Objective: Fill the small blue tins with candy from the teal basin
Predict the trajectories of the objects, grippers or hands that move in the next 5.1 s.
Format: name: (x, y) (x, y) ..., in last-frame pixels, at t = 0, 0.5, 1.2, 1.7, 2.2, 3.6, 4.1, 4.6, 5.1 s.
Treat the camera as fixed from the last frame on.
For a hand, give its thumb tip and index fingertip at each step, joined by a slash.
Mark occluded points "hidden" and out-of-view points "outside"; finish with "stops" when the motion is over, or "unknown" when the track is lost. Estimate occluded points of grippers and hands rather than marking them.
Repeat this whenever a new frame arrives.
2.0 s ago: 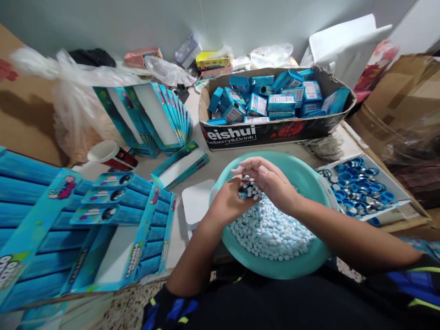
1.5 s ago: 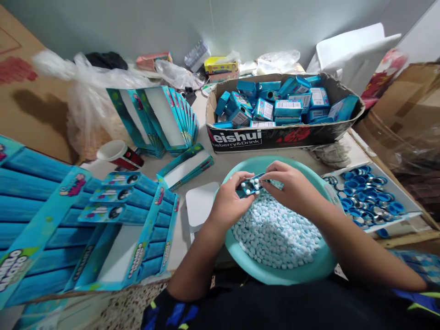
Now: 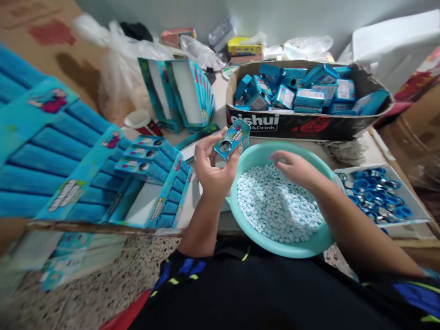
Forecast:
small blue candy tin: (232, 140) (210, 171) (213, 174) (210, 171) (224, 164) (208, 177) (208, 177) (209, 175) (224, 166)
left hand: (239, 150)/(221, 140) (218, 177)/(201, 165) (120, 258)/(90, 258) (218, 181)/(198, 162) (224, 174)/(241, 168) (186, 192)/(176, 176) (178, 199)/(182, 190) (214, 184)/(204, 173) (223, 178)/(237, 168)
right hand: (274, 164)/(268, 160) (266, 204)/(261, 198) (270, 194)/(263, 201) (257, 198)/(252, 194) (260, 191)/(254, 183) (264, 210)/(260, 208) (268, 200)/(266, 206) (268, 193)/(258, 195) (269, 189)/(257, 192)

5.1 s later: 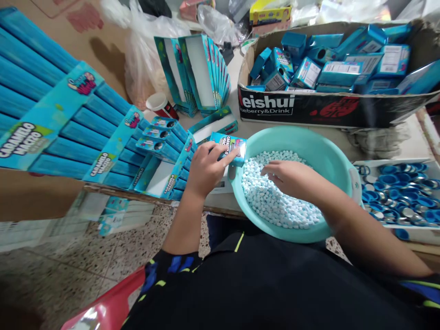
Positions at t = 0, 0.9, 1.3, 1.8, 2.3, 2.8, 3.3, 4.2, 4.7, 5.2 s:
small blue candy tin: (228, 148) (213, 155) (215, 155) (215, 155) (213, 155) (221, 146) (223, 137) (216, 155) stops
left hand: (227, 161)/(241, 152) (217, 168)/(200, 152) (197, 170)/(186, 154) (200, 169)/(199, 159) (217, 165)/(201, 152) (228, 162)/(236, 156) (229, 154)/(238, 148) (208, 167)/(191, 148) (208, 164)/(193, 150) (220, 165)/(201, 146)
right hand: (273, 175)/(261, 177) (265, 198)/(262, 187) (265, 190)/(266, 196) (268, 184)/(268, 191) (268, 181)/(267, 188) (268, 180)/(265, 186) (268, 178)/(267, 185) (272, 190)/(269, 191) stops

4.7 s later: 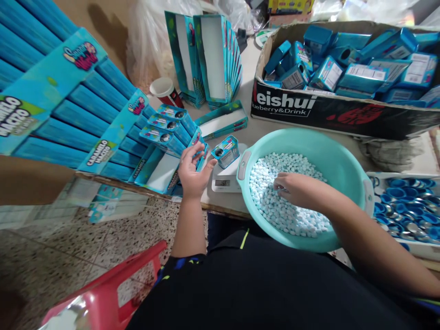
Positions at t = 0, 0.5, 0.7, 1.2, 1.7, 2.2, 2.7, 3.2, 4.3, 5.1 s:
small blue candy tin: (225, 152) (225, 151) (227, 147) (237, 142) (242, 135) (245, 134) (253, 141) (225, 146) (227, 146) (168, 175)
left hand: (216, 161)/(201, 144) (227, 162)/(209, 140) (230, 156)/(223, 139) (235, 157)/(249, 142) (230, 149)/(238, 130) (232, 152)/(240, 132) (242, 154)/(245, 135) (231, 155)/(216, 141) (203, 156)/(196, 145) (180, 185)/(155, 191)
right hand: (280, 192)/(278, 195) (280, 191)/(276, 193) (280, 191)/(274, 192) (280, 190)/(273, 190) (282, 189)/(273, 187) (285, 187)/(275, 186) (286, 188)/(274, 185) (279, 193)/(273, 186) (282, 195)/(281, 196) (279, 197)/(277, 196)

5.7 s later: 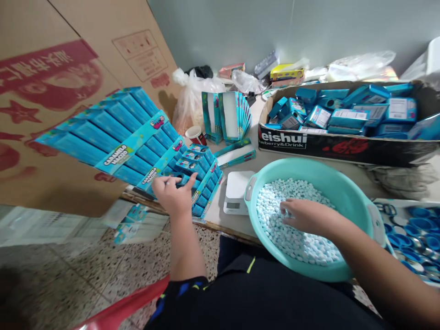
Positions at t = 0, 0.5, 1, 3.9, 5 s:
small blue candy tin: hidden hidden hidden (282, 201) (269, 199)
left hand: (197, 173)/(182, 182) (199, 182)/(185, 187) (206, 186)/(199, 190) (295, 217)/(277, 192) (279, 207)/(262, 191)
right hand: (286, 219)/(284, 217) (284, 212)/(281, 207) (276, 232)/(269, 217) (294, 232)/(290, 231) (284, 237)/(279, 214)

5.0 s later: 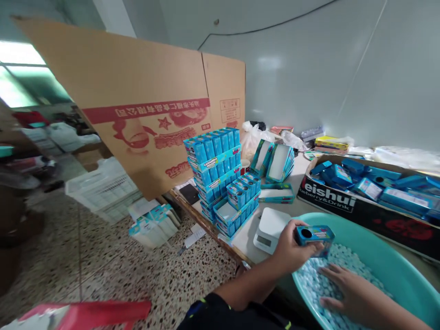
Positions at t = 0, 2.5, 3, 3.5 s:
small blue candy tin: (314, 240) (326, 243) (323, 247) (320, 250)
left hand: (328, 251)/(308, 229) (237, 180)/(235, 183) (331, 236)/(330, 225) (328, 251)/(331, 228)
right hand: (321, 300)/(315, 271) (350, 274)/(343, 280) (344, 281)/(333, 277) (345, 283)/(338, 278)

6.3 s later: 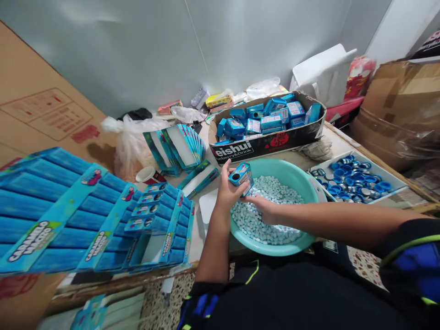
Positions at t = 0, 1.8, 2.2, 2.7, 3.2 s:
small blue candy tin: (241, 179) (227, 184) (234, 190) (236, 185) (243, 187)
left hand: (248, 183)/(233, 162) (208, 169)/(209, 171) (238, 173)/(228, 173) (247, 178)/(232, 175) (251, 187)/(240, 177)

